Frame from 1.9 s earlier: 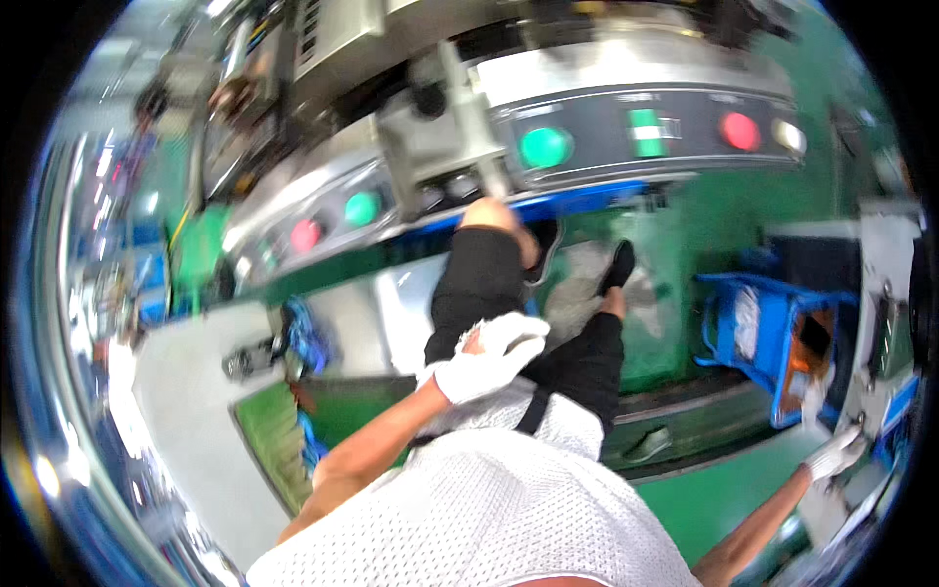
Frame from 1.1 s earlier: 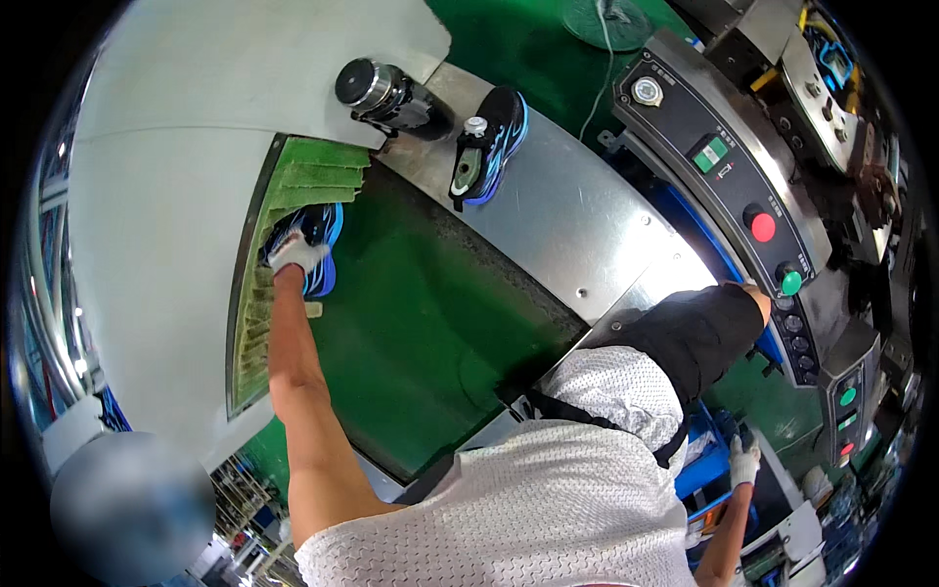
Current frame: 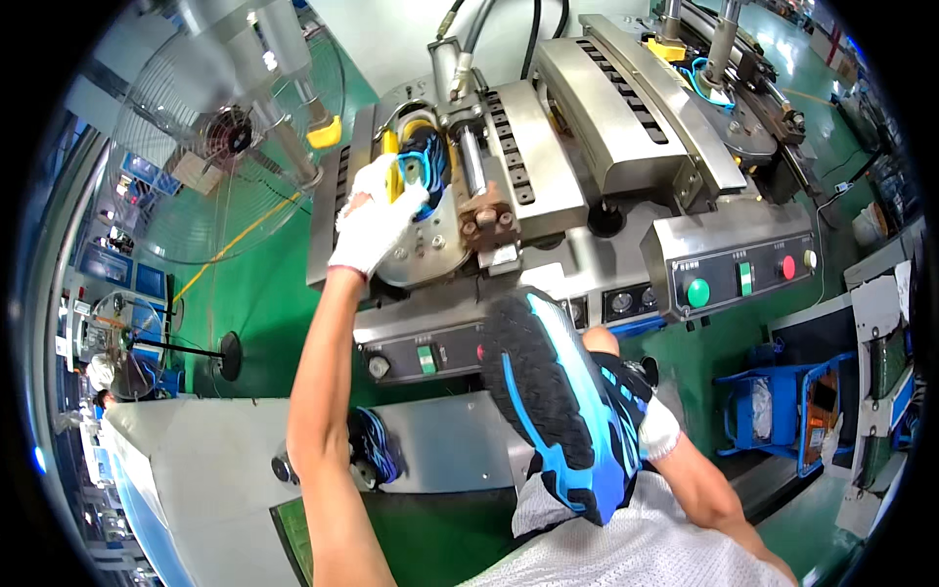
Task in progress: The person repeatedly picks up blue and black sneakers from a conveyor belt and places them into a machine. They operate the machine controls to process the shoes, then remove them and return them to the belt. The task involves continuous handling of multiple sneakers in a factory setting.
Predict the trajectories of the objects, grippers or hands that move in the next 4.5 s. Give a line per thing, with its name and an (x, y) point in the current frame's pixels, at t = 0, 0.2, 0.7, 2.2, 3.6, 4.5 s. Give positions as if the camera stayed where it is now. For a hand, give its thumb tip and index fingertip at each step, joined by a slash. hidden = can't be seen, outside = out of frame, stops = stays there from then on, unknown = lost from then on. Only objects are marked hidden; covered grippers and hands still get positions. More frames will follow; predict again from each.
blue and black sneaker: (569, 404) (643, 399) (639, 367) (409, 158) stops
blue and black sneaker: (421, 164) (426, 178) (352, 206) (425, 448) (899, 385) hidden
left hand: (425, 208)/(394, 168) (439, 171)/(399, 153) (338, 200)/(290, 181) (447, 472)/(411, 449) (713, 437)/(742, 417) (509, 453)/(503, 441)
right hand: (618, 422)/(580, 381) (679, 428)/(658, 383) (677, 426)/(691, 429) (508, 363)/(496, 290) (897, 376)/(895, 399) (748, 381)/(757, 367)

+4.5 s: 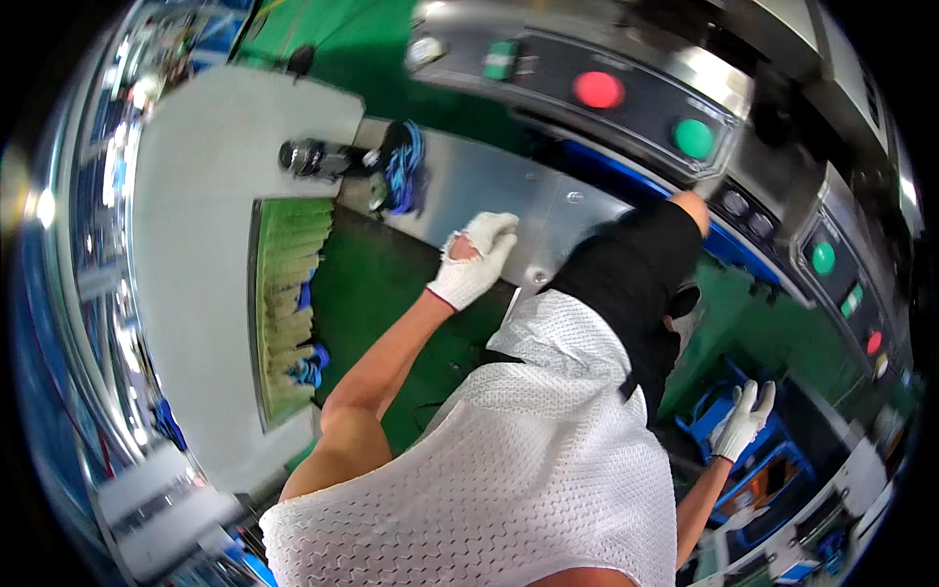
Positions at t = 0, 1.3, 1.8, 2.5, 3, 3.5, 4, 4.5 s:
blue and black sneaker: hidden hidden hidden (872, 134) hidden (665, 247) (665, 238) (660, 264)
blue and black sneaker: (308, 365) (372, 288) (690, 307) (732, 399) (833, 379) hidden (867, 115) hidden
left hand: (508, 239)/(510, 224) (387, 300)/(380, 292) (656, 332)/(696, 285) unknown
right hand: (756, 386)/(769, 383) (629, 296)/(649, 243) (623, 308)/(664, 273) (692, 437)/(684, 438) (788, 420)/(797, 411) unknown

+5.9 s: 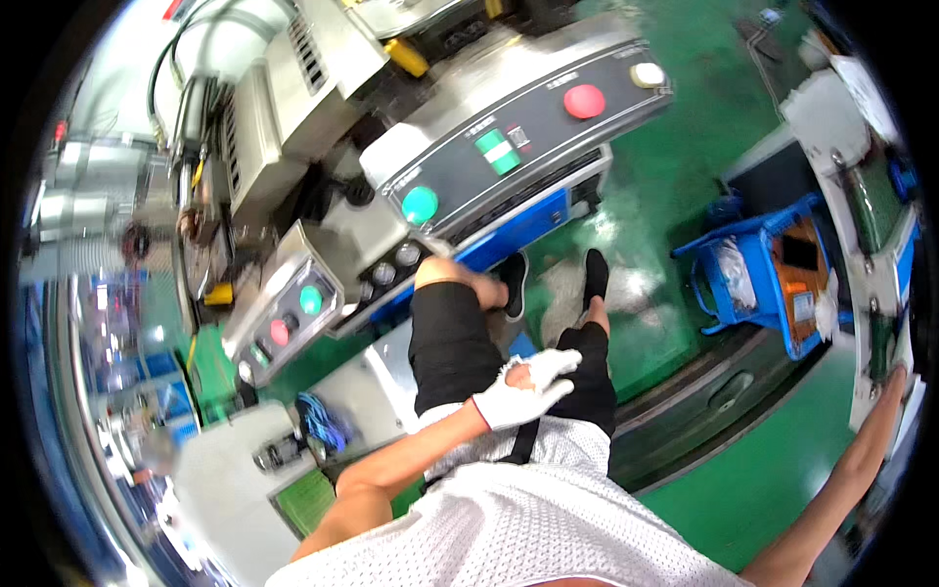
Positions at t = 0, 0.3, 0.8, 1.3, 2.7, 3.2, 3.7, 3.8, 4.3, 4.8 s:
blue and black sneaker: (195, 231) (195, 231) (195, 231) (195, 231) (202, 228) (289, 443) (313, 432) (311, 431) (322, 433) (322, 434)
blue and black sneaker: hidden (327, 529) (349, 521) (364, 524) (463, 323) (224, 312) (242, 194) (241, 192) (206, 228) (206, 228)
left hand: (569, 388)/(578, 358) (435, 391)/(431, 379) (359, 527)/(353, 529) (374, 519)/(369, 530) (181, 222)/(166, 220) (309, 457)/(289, 453) (359, 448)/(333, 441) (358, 450)/(336, 443) (354, 439)/(332, 429) (330, 409)/(327, 404)
right hand: (909, 309)/(902, 317) (849, 290)/(853, 296) (638, 292)/(648, 255) (589, 263)/(595, 232) (521, 402)/(540, 338) (264, 315)/(272, 298) (232, 196)/(240, 175) (235, 205)/(243, 178) (274, 373)/(242, 327) (398, 455)/(373, 383)

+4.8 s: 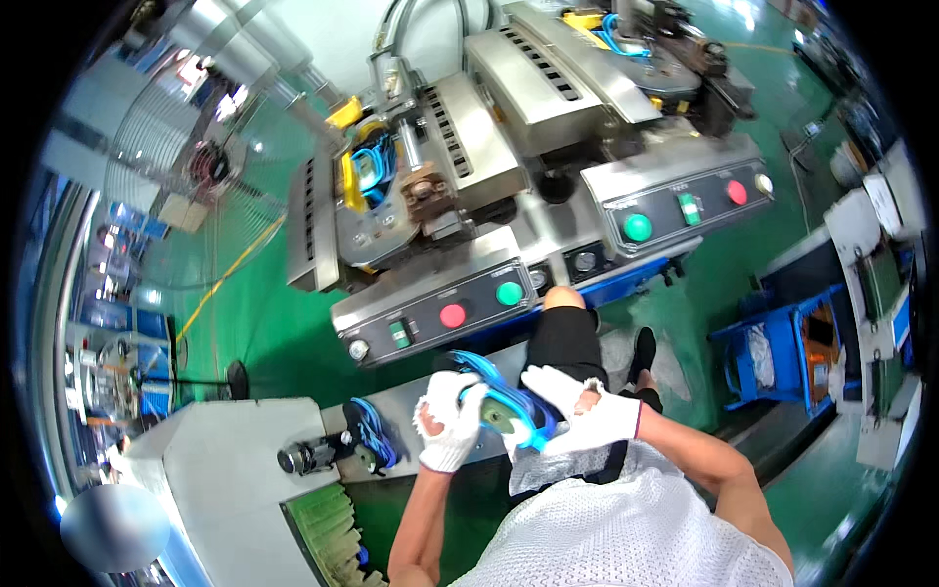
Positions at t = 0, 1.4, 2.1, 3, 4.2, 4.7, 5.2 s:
blue and black sneaker: (499, 402) hidden hidden (902, 237) stops
blue and black sneaker: (622, 35) (622, 35) (622, 35) (622, 35) (595, 83) (659, 245) (545, 345)
blue and black sneaker: outside outside outside (457, 490) (713, 343) (714, 131) (590, 78)
left hand: (480, 389)/(476, 383) (560, 425)/(552, 410) outside (461, 504)/(447, 499) (584, 40)/(572, 31) (609, 323)/(635, 296) (541, 408)/(563, 388)
right hand: (544, 447)/(532, 370) (769, 300)/(780, 289) (721, 282)/(701, 265) (505, 484)/(481, 455) (719, 391)/(729, 384) (726, 168)/(734, 164) (582, 89)/(603, 81)

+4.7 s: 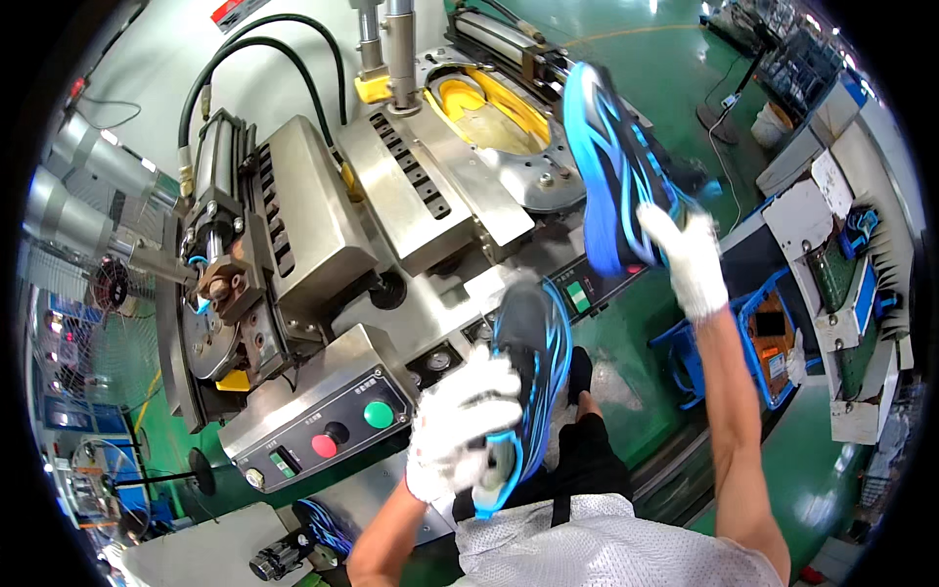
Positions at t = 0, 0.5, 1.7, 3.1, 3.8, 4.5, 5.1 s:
blue and black sneaker: (521, 389) (447, 447) (689, 473) hidden hidden (816, 420) hidden
blue and black sneaker: (624, 169) (476, 112) (468, 65) stops
blue and black sneaker: outside outside outside outside outside (373, 582) (471, 471)
left hand: (495, 431)/(519, 406) (457, 488)/(474, 469) (685, 461)/(707, 439) (433, 519)/(421, 508) outside (380, 576)/(377, 574) (228, 298)/(197, 287)
right hand: (640, 212)/(652, 198) (473, 125)/(499, 111) (621, 492)/(673, 437) (679, 372)/(686, 355) (647, 325)/(645, 303) (414, 577)/(404, 563) (531, 484)/(497, 444)

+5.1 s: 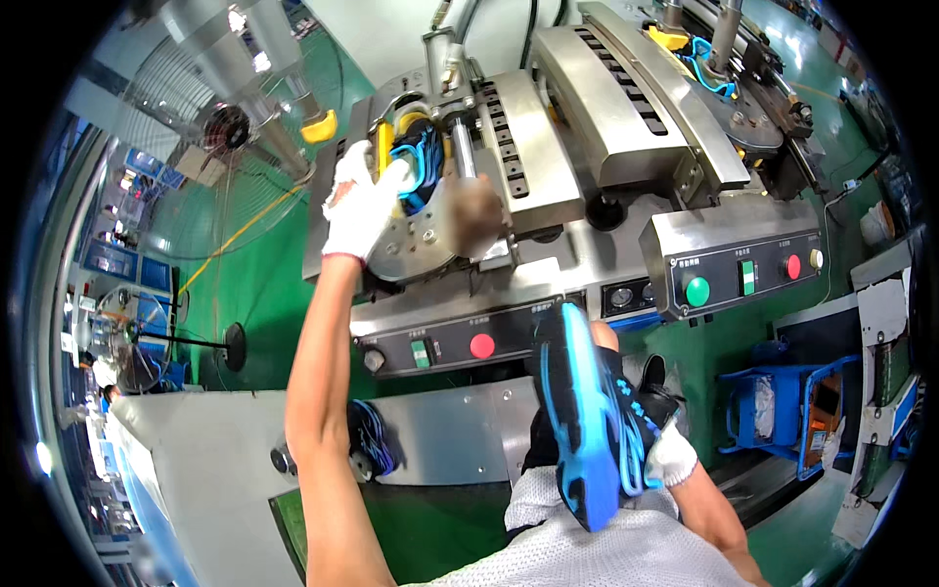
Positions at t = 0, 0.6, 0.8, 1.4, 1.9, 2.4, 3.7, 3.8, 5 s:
blue and black sneaker: (417, 164) (364, 167) (326, 297) (426, 443) (415, 432) (447, 450) hidden (909, 343) (909, 343)
blue and black sneaker: (590, 415) (629, 377) (589, 346) (450, 149) (412, 158) (651, 128) stops
left hand: (404, 166)/(363, 146) (348, 152)/(310, 147) (306, 332)/(271, 312) (443, 478)/(418, 462) (448, 459)/(417, 447) (439, 440)/(432, 434) (659, 463)/(663, 439) (639, 474)/(640, 453) outside
right hand: (637, 444)/(609, 400) (667, 436)/(671, 427) (638, 408)/(636, 392) (418, 150)/(428, 135) (385, 186)/(405, 150) (524, 405)/(522, 338) (894, 346)/(903, 347) (879, 360)/(890, 351) (724, 331)/(729, 299)

